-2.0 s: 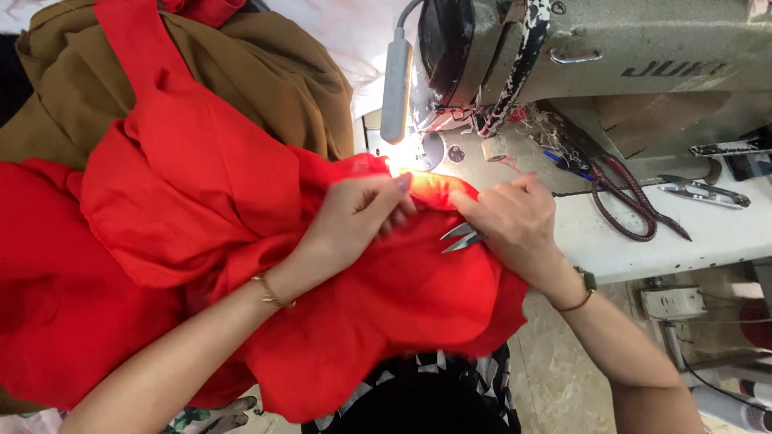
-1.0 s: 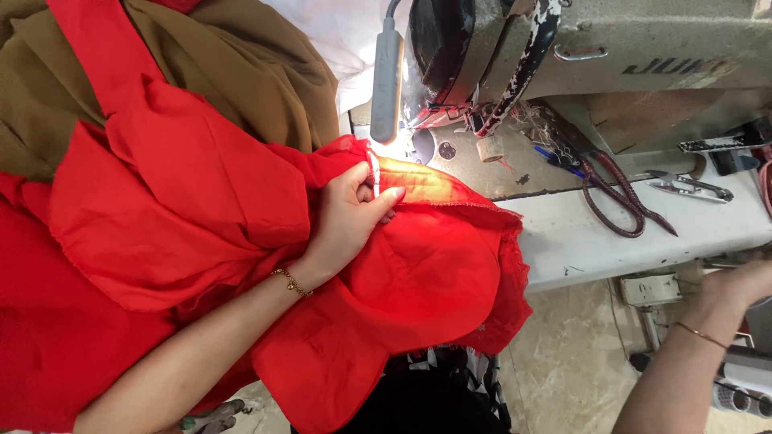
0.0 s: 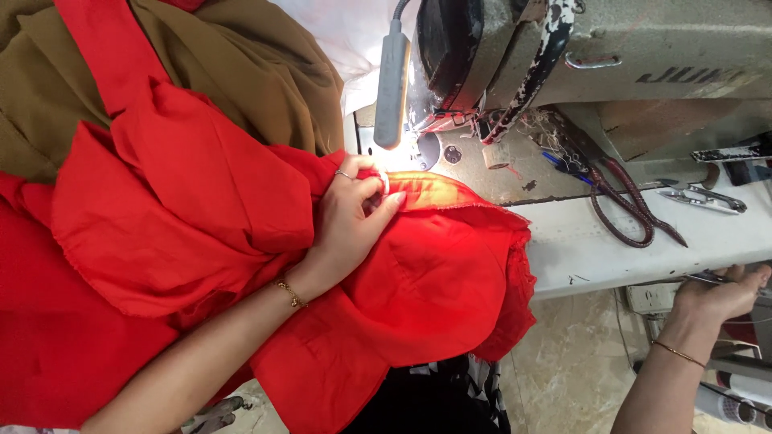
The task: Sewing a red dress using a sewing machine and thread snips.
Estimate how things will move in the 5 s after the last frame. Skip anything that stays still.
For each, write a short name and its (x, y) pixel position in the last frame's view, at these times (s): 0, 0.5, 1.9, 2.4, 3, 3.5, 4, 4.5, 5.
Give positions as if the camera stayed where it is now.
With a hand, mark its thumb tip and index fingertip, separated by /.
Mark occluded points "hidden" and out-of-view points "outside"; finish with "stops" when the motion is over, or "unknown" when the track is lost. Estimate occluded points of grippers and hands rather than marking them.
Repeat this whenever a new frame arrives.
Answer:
gray metal thread snips: (709, 278) (749, 286) (426, 184) (425, 185) (424, 186) (422, 184) (429, 172) (420, 185) (421, 185)
left hand: (399, 196)/(382, 197) (399, 186)/(386, 189) (394, 178)/(393, 179) (394, 178)/(392, 177) (397, 180)/(393, 180) (397, 179)/(393, 179) (405, 186)/(398, 187) (389, 178)/(390, 177) (390, 180)/(390, 178)
right hand: (769, 274)/(759, 252) (752, 260)/(743, 240) (423, 190)/(418, 178) (422, 191)/(417, 170) (421, 190)/(421, 195) (421, 193)/(416, 188) (429, 184)/(423, 178) (421, 194)/(415, 182) (420, 192)/(411, 178)

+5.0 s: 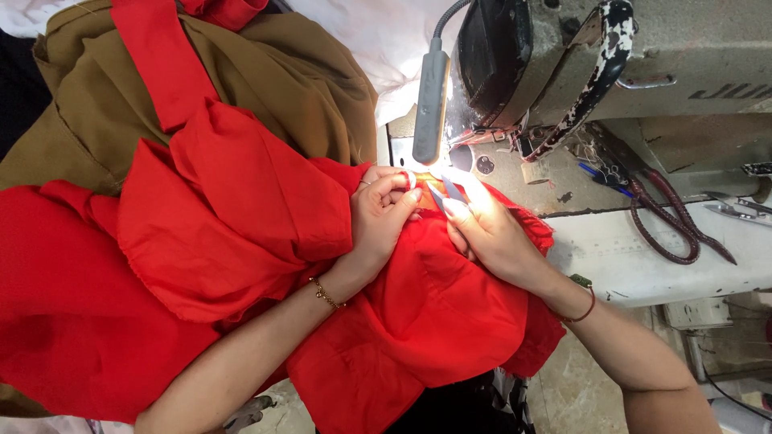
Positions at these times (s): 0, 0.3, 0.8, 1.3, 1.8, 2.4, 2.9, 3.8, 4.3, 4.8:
gray metal thread snips: (450, 198) (452, 197) (450, 198) (445, 198) (447, 198) (449, 197) (450, 198) (467, 190) (453, 186) (463, 179)
right hand: (450, 205)/(440, 190) (452, 205)/(440, 185) (450, 206)/(443, 196) (444, 208)/(441, 195) (447, 208)/(443, 198) (450, 205)/(441, 186) (452, 206)/(449, 199) (469, 207)/(466, 178) (461, 200)/(451, 174) (470, 194)/(464, 176)

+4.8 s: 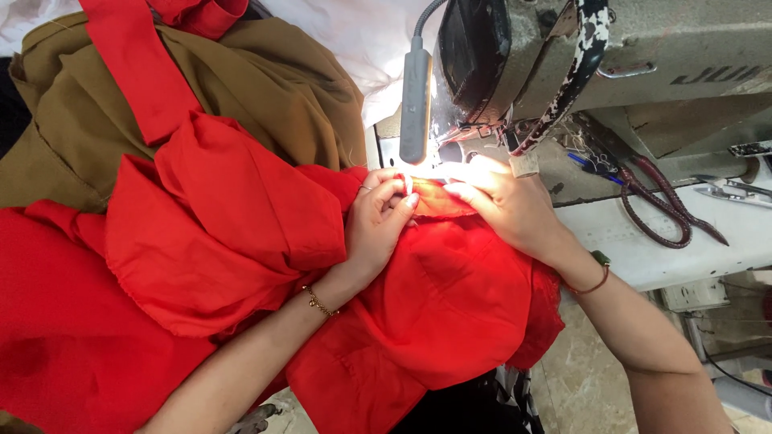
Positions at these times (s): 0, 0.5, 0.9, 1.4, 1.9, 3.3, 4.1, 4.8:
gray metal thread snips: (451, 178) (448, 183) (445, 187) (452, 200) (448, 204) (446, 206) (446, 205) (459, 193)
right hand: (459, 193)/(452, 176) (464, 249)/(437, 216) (454, 202)/(442, 195) (456, 209)/(437, 184) (449, 214)/(432, 186) (445, 216)/(429, 185) (446, 215)/(430, 184) (459, 199)/(443, 186)

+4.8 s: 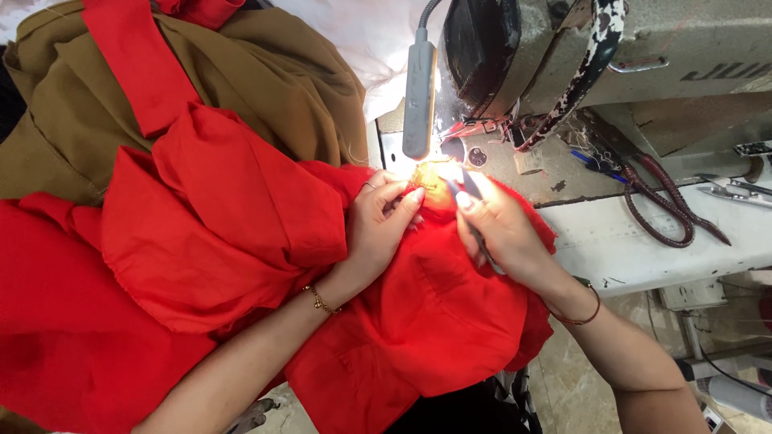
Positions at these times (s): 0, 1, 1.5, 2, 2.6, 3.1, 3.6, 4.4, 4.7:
right hand: (465, 199)/(449, 186) (456, 214)/(443, 181) (457, 215)/(443, 182) (459, 211)/(445, 182) (457, 213)/(442, 179) (460, 213)/(441, 188) (465, 208)/(450, 213) (439, 206)/(460, 196) (447, 192)/(455, 186)

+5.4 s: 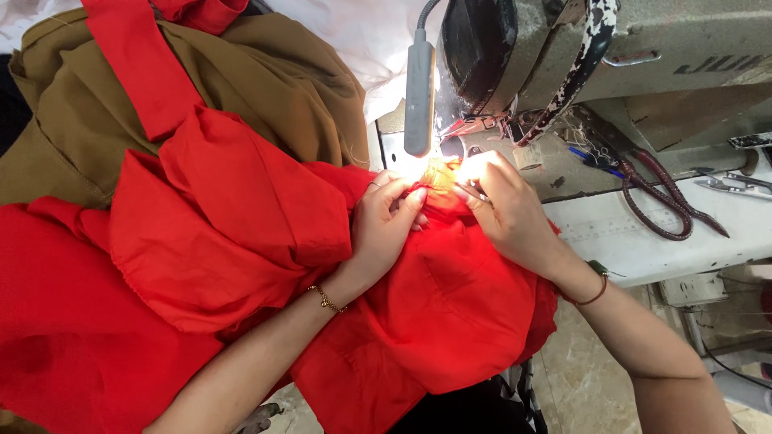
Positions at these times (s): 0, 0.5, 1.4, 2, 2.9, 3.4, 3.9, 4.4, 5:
gray metal thread snips: (470, 189) (475, 176) (450, 203) (448, 187) (491, 173) (489, 175) (496, 185) (464, 227) (456, 196)
left hand: (422, 193)/(422, 197) (417, 191)/(420, 194) (413, 193)/(420, 193) (411, 192)/(416, 195) (414, 192)/(400, 183) (428, 197)/(411, 193) (421, 190)/(412, 191) (414, 193)/(416, 192) (413, 188)/(400, 193)
right hand: (467, 194)/(484, 195) (459, 193)/(454, 179) (438, 214)/(449, 209) (450, 203)/(462, 177) (467, 184)/(486, 166) (468, 184)/(486, 173) (473, 192)/(491, 181) (451, 205)/(453, 197) (457, 207)/(469, 204)

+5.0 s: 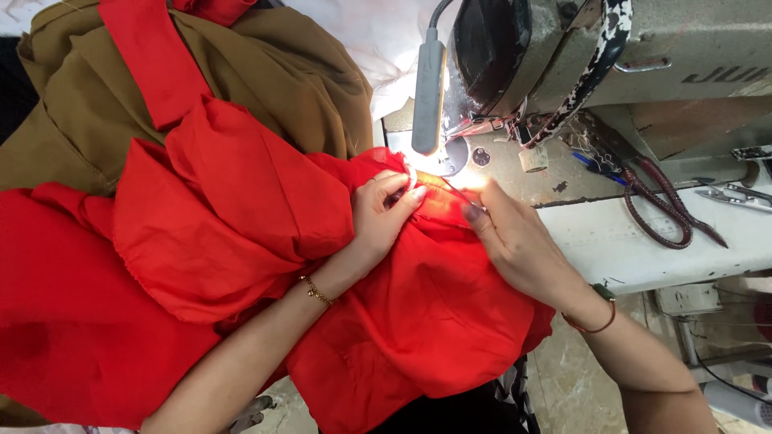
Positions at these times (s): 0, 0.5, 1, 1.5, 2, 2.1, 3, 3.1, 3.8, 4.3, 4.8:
gray metal thread snips: (464, 200) (449, 200) (450, 199) (450, 198) (461, 178) (465, 193) (448, 198) (459, 187) (454, 186) (457, 180) (443, 177)
left hand: (421, 191)/(407, 195) (422, 194)/(419, 197) (421, 194)/(420, 192) (420, 192)/(416, 190) (423, 192)/(415, 200) (423, 192)/(414, 199) (426, 196)/(424, 191) (423, 191)/(425, 189) (417, 186)/(425, 184) (416, 188)/(423, 185) (422, 189)/(426, 192)
right hand: (464, 211)/(477, 209) (451, 209)/(453, 201) (451, 209)/(449, 200) (449, 209)/(444, 193) (461, 195)/(459, 184) (457, 194)/(458, 181) (437, 203)/(445, 190) (451, 195)/(466, 184) (452, 199)/(469, 191) (465, 187)/(470, 190) (443, 189)/(451, 184)

